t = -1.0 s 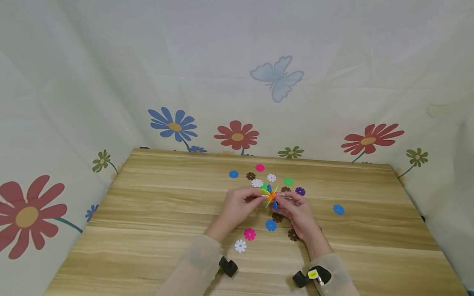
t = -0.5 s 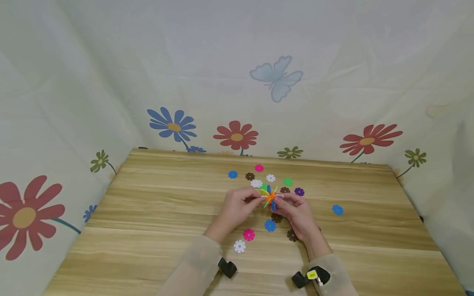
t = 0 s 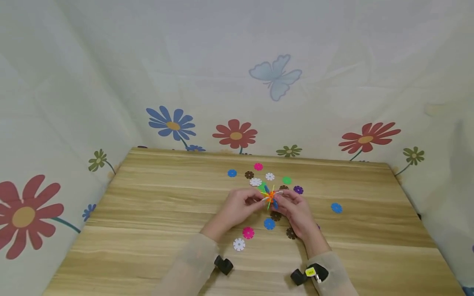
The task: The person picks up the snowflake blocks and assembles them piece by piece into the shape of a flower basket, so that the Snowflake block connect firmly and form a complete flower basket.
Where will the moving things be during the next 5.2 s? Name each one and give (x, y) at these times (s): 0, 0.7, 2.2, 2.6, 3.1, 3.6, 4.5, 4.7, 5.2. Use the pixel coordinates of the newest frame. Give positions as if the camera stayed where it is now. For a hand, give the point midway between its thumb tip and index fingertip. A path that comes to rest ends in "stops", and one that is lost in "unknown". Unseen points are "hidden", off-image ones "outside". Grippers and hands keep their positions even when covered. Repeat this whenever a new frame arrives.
multicolored snowflake block assembly: (270, 197) (274, 197) (278, 196) (278, 196) (279, 197) (277, 198) (284, 193) stops
white snowflake block: (238, 244) (240, 240) (262, 194) (265, 196) (267, 197) (264, 193) (275, 185) stops
pink snowflake block: (248, 233) (248, 233) (248, 233) (248, 233) (248, 233) (248, 233) (259, 222) (258, 213) (257, 206)
left hand: (260, 201) (237, 234) (257, 194) (261, 197) (262, 199) (260, 194) (254, 219) (253, 213) (252, 204)

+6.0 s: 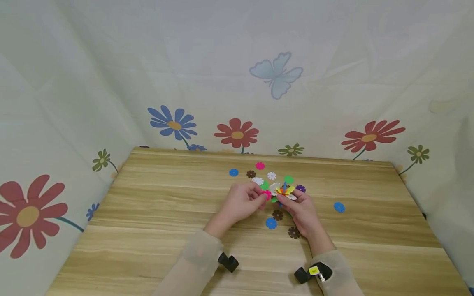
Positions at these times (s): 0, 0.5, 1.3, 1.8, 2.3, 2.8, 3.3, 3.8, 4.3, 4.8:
white snowflake block: (275, 188) (272, 189) (273, 187) (285, 179) (295, 178) (291, 181) (290, 181) (287, 183) (283, 183) (281, 186)
pink snowflake block: (267, 195) (267, 196) (268, 193) (276, 184) (284, 180) (280, 182) (279, 184) (276, 185) (272, 186) (270, 190)
blue snowflake block: (271, 224) (271, 224) (271, 224) (271, 224) (272, 223) (264, 216) (261, 204) (264, 192) (266, 195) (265, 197)
left hand: (261, 197) (262, 198) (263, 197) (265, 201) (266, 217) (260, 213) (256, 200) (257, 194) (260, 198) (260, 201)
right hand: (273, 192) (271, 193) (272, 192) (278, 189) (281, 186) (278, 189) (277, 190) (275, 189) (272, 190) (270, 193)

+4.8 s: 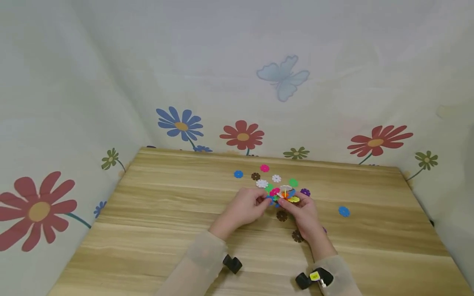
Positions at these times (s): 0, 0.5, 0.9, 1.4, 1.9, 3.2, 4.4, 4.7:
multicolored snowflake block assembly: (285, 195) (285, 196) (285, 195) (289, 191) (291, 189) (290, 191) (296, 192) (294, 194)
white snowflake block: (286, 188) (287, 189) (286, 186) (295, 180) (299, 179) (300, 187) (310, 193) (308, 197)
pink snowflake block: (275, 192) (276, 193) (275, 188) (284, 181) (288, 179) (288, 183) (304, 183) (304, 187)
blue snowflake block: (270, 198) (270, 200) (270, 197) (276, 188) (280, 184) (279, 187) (294, 179) (296, 182)
blue snowflake block: (238, 174) (238, 174) (238, 174) (238, 174) (239, 182) (274, 198) (285, 184) (286, 184)
left hand: (265, 202) (266, 202) (261, 193) (237, 171) (237, 181) (268, 195) (272, 201) (277, 212)
right hand: (274, 195) (274, 195) (276, 198) (281, 193) (284, 192) (280, 191) (286, 189) (286, 189)

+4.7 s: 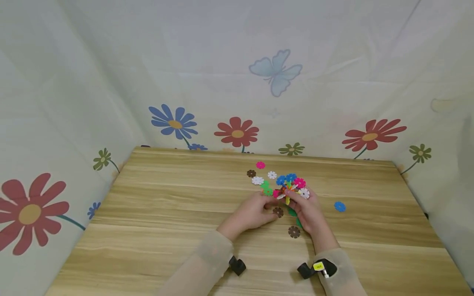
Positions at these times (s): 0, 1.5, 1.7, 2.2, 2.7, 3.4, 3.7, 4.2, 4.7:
white snowflake block: (304, 193) (300, 197) (299, 197) (298, 199) (302, 196) (304, 195) (303, 194) (298, 199) (294, 205)
pink snowflake block: (299, 183) (297, 187) (296, 187) (295, 189) (299, 185) (304, 185) (302, 185) (303, 189) (302, 193)
blue snowflake block: (291, 178) (288, 180) (288, 180) (286, 184) (292, 180) (299, 177) (297, 176) (300, 180) (299, 185)
blue snowflake block: (281, 180) (278, 182) (277, 182) (276, 187) (281, 181) (290, 175) (288, 175) (291, 178) (290, 181)
brown snowflake block: (278, 211) (269, 189) (271, 191) (271, 193) (277, 190) (282, 179) (280, 178) stops
light green snowflake block: (268, 192) hidden hidden hidden hidden (265, 201) (262, 200) (266, 187) (271, 189)
left hand: (273, 209) (263, 190) (264, 192) (265, 194) (265, 187) (261, 200) (258, 200) (260, 189) (265, 189)

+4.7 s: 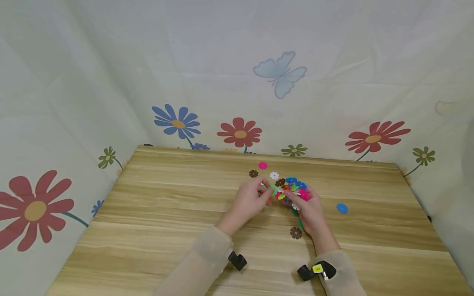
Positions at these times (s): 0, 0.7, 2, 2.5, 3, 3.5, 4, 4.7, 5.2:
brown snowflake block: (281, 183) (278, 185) (287, 177) (285, 176) (288, 176) (286, 177) stops
light green snowflake block: (273, 190) (273, 190) (279, 184) (277, 183) (280, 180) (277, 182) stops
orange snowflake block: (269, 201) hidden (267, 202) (267, 191) (272, 192) (273, 193) (274, 195) stops
left hand: (268, 189) (269, 193) (262, 201) (262, 190) (265, 190) (265, 191) (267, 192) stops

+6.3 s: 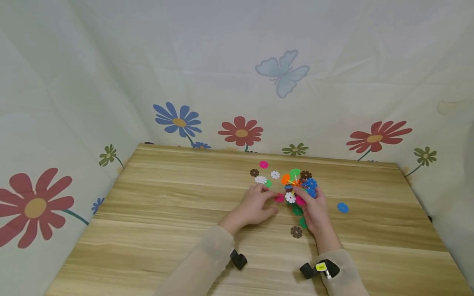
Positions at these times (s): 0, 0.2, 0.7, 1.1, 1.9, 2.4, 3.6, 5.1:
multicolored snowflake block assembly: (298, 185) (297, 185) (296, 184) (291, 187) (288, 189) (288, 188) (280, 184) (284, 194)
white snowflake block: (290, 197) (290, 197) (288, 197) (282, 197) (279, 199) (279, 197) (272, 173) hidden
pink snowflake block: (301, 201) (300, 200) (298, 201) (292, 202) (288, 204) (289, 202) (282, 173) (288, 182)
blue snowflake block: (311, 192) (311, 192) (309, 193) (303, 195) (300, 198) (301, 197) (289, 179) hidden
blue snowflake block: (311, 184) (311, 184) (309, 185) (305, 189) (299, 192) (300, 192) (292, 189) (297, 190)
brown snowflake block: (306, 175) (305, 175) (305, 176) (301, 180) (298, 185) (299, 184) hidden hidden
light green snowflake block: (295, 173) (295, 173) (294, 173) (291, 177) (291, 180) (291, 179) (275, 198) (281, 207)
orange snowflake block: (287, 179) (286, 179) (285, 178) (280, 180) (278, 184) (281, 185) (266, 189) (273, 199)
pink snowflake block: (280, 198) (272, 205) (274, 199) (274, 189) (273, 188) (276, 188) (267, 177) (273, 187)
left hand: (273, 200) (268, 202) (268, 194) (268, 189) (269, 192) (267, 186) (260, 178) (244, 173)
right hand: (291, 183) (291, 182) (289, 183) (284, 184) (278, 187) stops

